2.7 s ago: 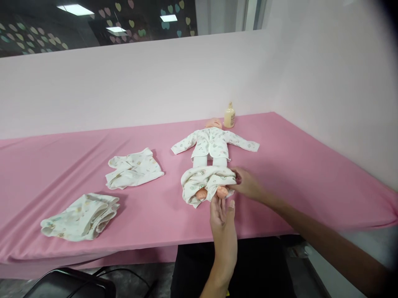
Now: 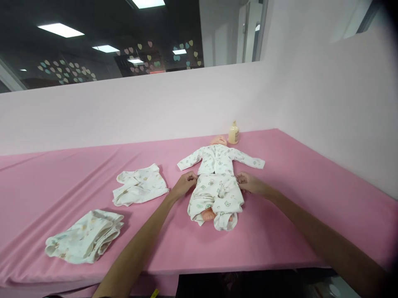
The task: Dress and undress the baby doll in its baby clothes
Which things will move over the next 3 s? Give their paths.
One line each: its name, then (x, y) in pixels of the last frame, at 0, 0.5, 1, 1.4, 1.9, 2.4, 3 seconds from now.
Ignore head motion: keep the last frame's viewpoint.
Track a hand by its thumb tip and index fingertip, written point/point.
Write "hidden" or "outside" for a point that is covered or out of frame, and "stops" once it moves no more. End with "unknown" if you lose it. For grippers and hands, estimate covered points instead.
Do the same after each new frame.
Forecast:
left hand: (198, 182)/(197, 182) (204, 189)/(209, 186) (202, 194)/(206, 187) (196, 175)/(196, 177) (196, 169)/(195, 165) (195, 163)/(196, 169) (198, 162)/(199, 164)

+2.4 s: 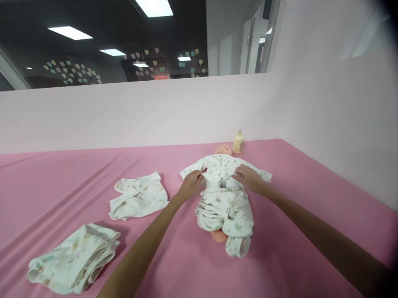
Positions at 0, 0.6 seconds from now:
right hand: (234, 174)/(238, 178) (243, 166)/(246, 170)

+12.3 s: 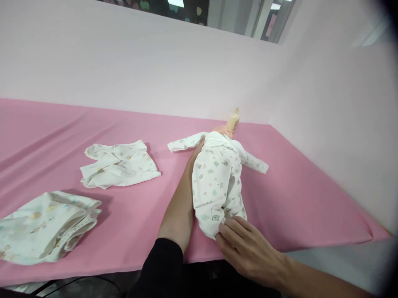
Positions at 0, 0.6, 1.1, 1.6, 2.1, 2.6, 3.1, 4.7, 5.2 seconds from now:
white printed baby pants: (218, 187) (219, 196) (220, 190) (217, 191) (225, 187) (223, 186) (223, 187) (218, 198) (218, 198)
right hand: (226, 241)/(220, 243) (217, 150)/(218, 150) (216, 138)/(216, 140) (243, 164)/(242, 163) (252, 237)/(243, 231) (248, 248)/(241, 233) (239, 237)/(235, 224) unknown

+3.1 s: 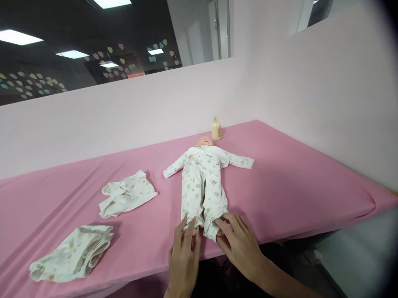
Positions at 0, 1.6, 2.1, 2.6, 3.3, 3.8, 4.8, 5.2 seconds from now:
white printed baby pants: (204, 192) (202, 203) stops
white printed long-sleeved baby top: (206, 154) (205, 154) (202, 157) (203, 160) (203, 160) (203, 160) stops
left hand: (195, 234)/(196, 220) (191, 155)/(188, 156) (176, 169)/(177, 169) (179, 174)/(179, 176) (180, 177)/(177, 181) (180, 176)/(180, 180) (182, 176)/(180, 170) (183, 177)/(183, 171)

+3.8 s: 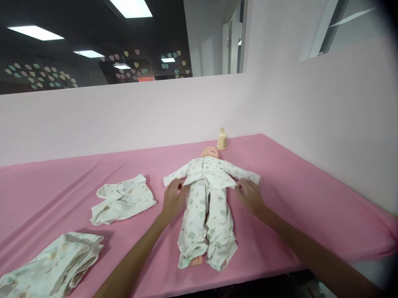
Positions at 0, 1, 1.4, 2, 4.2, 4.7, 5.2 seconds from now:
left hand: (185, 186)/(184, 190) (187, 186)/(185, 179) (187, 187)/(188, 180) (180, 186)/(181, 186) (199, 171)/(205, 173) unknown
right hand: (238, 187)/(240, 192) (231, 189)/(233, 188) (228, 191)/(235, 200) (234, 192)/(239, 198) unknown

